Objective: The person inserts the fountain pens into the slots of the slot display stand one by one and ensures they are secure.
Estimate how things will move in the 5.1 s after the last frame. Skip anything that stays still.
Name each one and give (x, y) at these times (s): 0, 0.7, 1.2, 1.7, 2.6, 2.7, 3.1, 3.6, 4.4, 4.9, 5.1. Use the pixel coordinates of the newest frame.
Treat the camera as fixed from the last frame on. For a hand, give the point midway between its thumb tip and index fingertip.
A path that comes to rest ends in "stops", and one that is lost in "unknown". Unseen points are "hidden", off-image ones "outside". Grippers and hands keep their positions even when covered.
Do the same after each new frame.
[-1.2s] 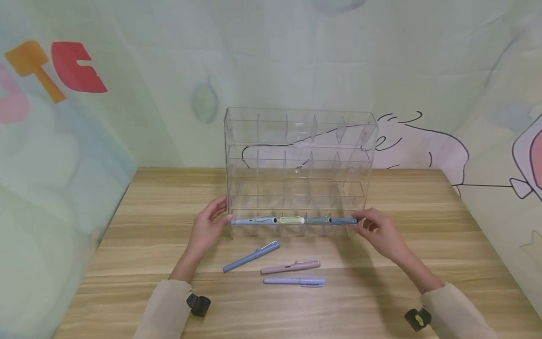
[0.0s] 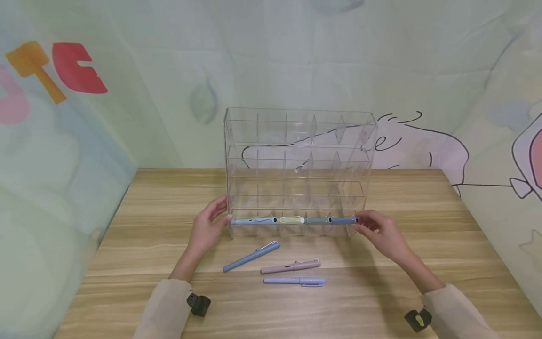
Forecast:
lavender fountain pen: (294, 282) (294, 282) (294, 281) (295, 281) (308, 276) (315, 270) (355, 246) (387, 226) (364, 222) stops
right hand: (343, 221) (317, 261) (299, 280) (300, 283) (315, 275) (322, 270) (362, 249) (389, 229) (358, 222) (353, 222) (352, 221)

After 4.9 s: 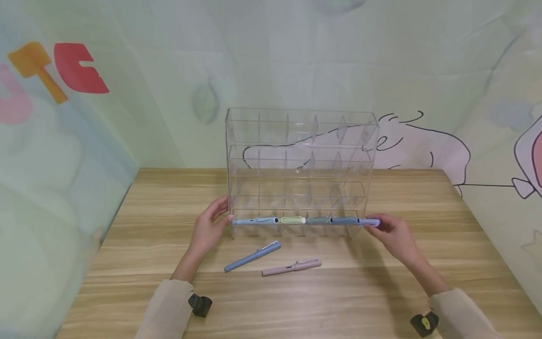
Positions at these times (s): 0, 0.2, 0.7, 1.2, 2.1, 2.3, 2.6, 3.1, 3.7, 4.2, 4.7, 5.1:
pink fountain pen: (292, 268) (292, 268) (292, 268) (292, 268) (292, 268) (292, 268) (292, 268) (292, 268) (292, 268) (292, 268) (293, 267) (299, 250)
right hand: (355, 222) (353, 221) (364, 222) (364, 221) (365, 222) (366, 229) (350, 244) (319, 256) (299, 263) (298, 265) (301, 264) (310, 249)

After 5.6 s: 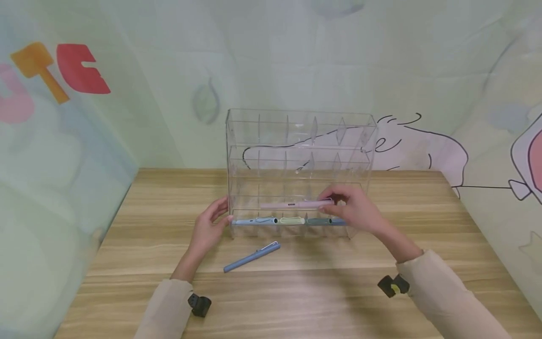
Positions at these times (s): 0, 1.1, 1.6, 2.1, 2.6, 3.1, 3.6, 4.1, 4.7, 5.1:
pink fountain pen: (297, 204) (260, 192) (254, 192) stops
right hand: (308, 207) (262, 192) (257, 192) (263, 189) (262, 192) (267, 191) (262, 237) (254, 254) (252, 252) (256, 256)

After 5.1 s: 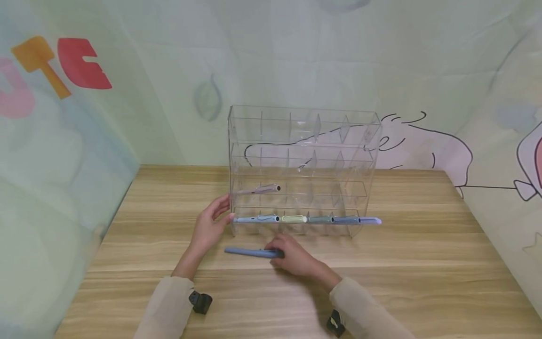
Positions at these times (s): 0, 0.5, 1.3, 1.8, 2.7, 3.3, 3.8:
blue fountain pen: (255, 252) (254, 258) (275, 248) (310, 202) (288, 189) stops
right hand: (257, 254) (259, 257) (278, 240) (317, 200) (291, 187) (287, 190) (294, 187)

